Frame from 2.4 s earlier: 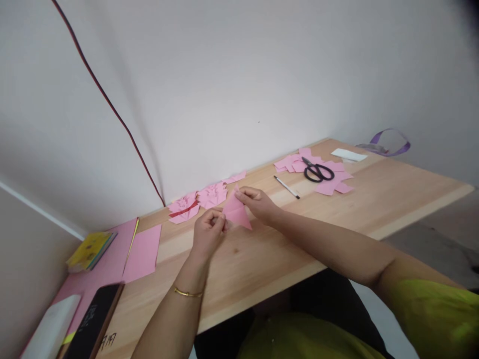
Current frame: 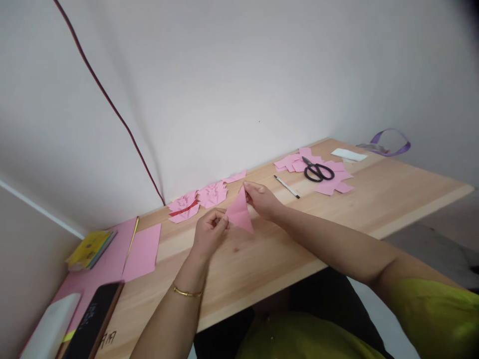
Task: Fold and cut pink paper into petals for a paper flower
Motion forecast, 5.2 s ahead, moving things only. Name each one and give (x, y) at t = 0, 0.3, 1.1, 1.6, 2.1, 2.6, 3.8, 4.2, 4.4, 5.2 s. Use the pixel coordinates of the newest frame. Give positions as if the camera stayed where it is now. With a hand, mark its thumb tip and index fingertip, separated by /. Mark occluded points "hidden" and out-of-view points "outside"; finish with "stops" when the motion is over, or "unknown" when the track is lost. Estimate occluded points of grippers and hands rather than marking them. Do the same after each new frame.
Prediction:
folded pink paper: (239, 211) (235, 209) (235, 212) (235, 212) (233, 213) (234, 214) (236, 210) (231, 215) stops
left hand: (227, 216)/(227, 225) (223, 214)/(223, 222) (217, 213)/(223, 214) (214, 206)/(219, 211) (219, 210)/(220, 217) (221, 211)/(222, 220) (213, 207)/(213, 217) (222, 213)/(219, 217) stops
right hand: (245, 182)/(243, 194) (234, 212)/(230, 209) (237, 207)/(236, 206) (237, 205)/(235, 208) (236, 202)/(232, 200) (236, 204)/(239, 209) (237, 201)/(241, 206) (235, 203)/(235, 207) (235, 206)/(232, 203) (236, 209)/(230, 205)

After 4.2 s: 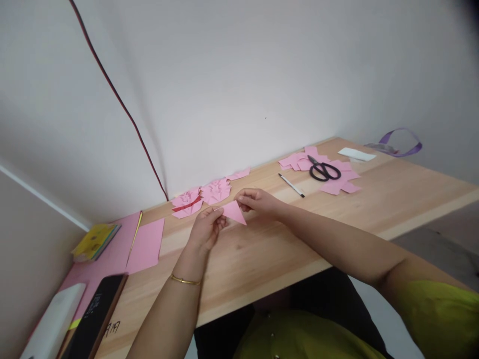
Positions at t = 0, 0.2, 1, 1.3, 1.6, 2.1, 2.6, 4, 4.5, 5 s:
left hand: (225, 209)/(221, 214) (225, 210)/(221, 214) (224, 210)/(224, 212) (226, 212)/(223, 215) (221, 205)/(222, 211) (227, 210)/(227, 210) (236, 218)/(239, 214) (226, 207)/(229, 206) (229, 210)/(232, 207) (230, 210)/(234, 210)
right hand: (238, 200)/(238, 204) (238, 203)/(235, 200) (239, 206)/(233, 202) (238, 210)/(235, 207) (238, 206)/(237, 207) (236, 212)/(234, 209) stops

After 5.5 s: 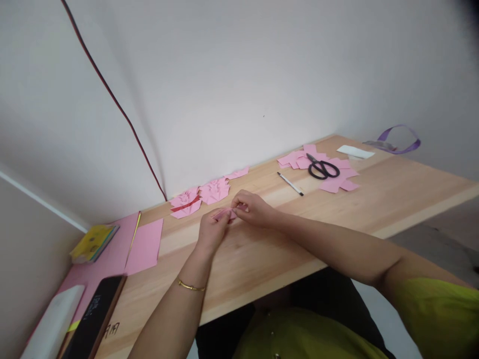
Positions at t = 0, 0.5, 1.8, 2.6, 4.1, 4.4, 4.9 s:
right hand: (235, 210)/(235, 211) (236, 210)/(234, 212) (237, 210)/(238, 214) (233, 207)/(235, 210) (235, 203)/(238, 208) (234, 199)/(241, 208) (238, 205)/(238, 207)

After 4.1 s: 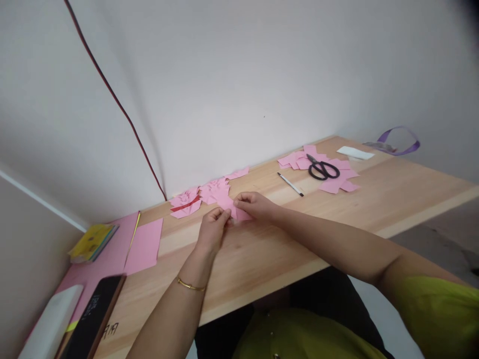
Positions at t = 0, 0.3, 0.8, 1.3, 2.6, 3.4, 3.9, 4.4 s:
left hand: (230, 210)/(229, 219) (229, 210)/(228, 218) (231, 211)/(229, 218) (231, 210)/(228, 219) (237, 219)/(233, 222) (234, 214)/(233, 218) (231, 212)/(229, 214) (236, 215)/(235, 216)

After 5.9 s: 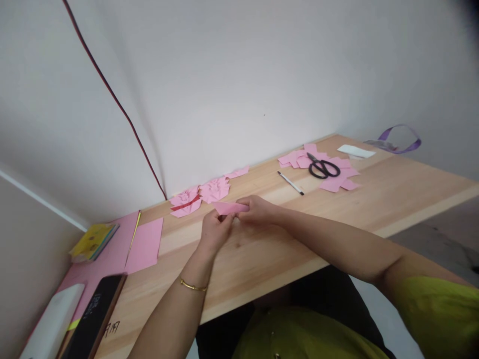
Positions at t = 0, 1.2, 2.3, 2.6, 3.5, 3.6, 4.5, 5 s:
left hand: (236, 214)/(235, 212) (222, 203)/(227, 209) (230, 210)/(228, 213) (227, 209)/(224, 214) (232, 210)/(232, 211) (229, 207)/(231, 213) (232, 211)/(230, 209) (231, 209)/(230, 207)
right hand: (241, 216)/(243, 217) (238, 216)/(233, 217) (243, 215)/(240, 215) (242, 216)/(239, 215) (234, 208)/(237, 211) (235, 207)/(238, 210) (236, 211)/(235, 204) (234, 210)/(238, 210)

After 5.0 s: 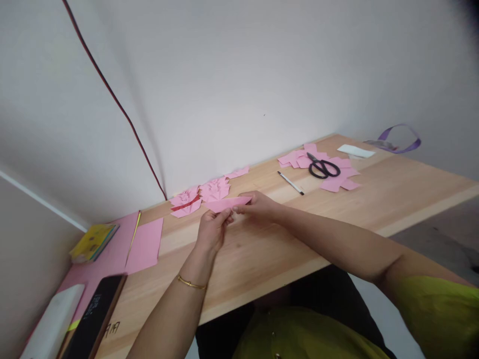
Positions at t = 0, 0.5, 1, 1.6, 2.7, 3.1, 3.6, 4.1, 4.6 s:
left hand: (231, 209)/(230, 207) (221, 203)/(228, 205) (221, 202)/(228, 203) (231, 209)/(230, 208) (224, 207)/(223, 208) (224, 207)/(223, 206) (231, 209)/(229, 203) (228, 207)/(228, 209) (227, 208)/(223, 203)
right hand: (234, 210)/(238, 211) (236, 205)/(239, 209) (236, 204)/(234, 202) (236, 209)/(235, 204) (238, 205)/(231, 190) (239, 198)/(237, 197) (236, 205)/(232, 197) (236, 208)/(232, 212) (233, 214)/(230, 210)

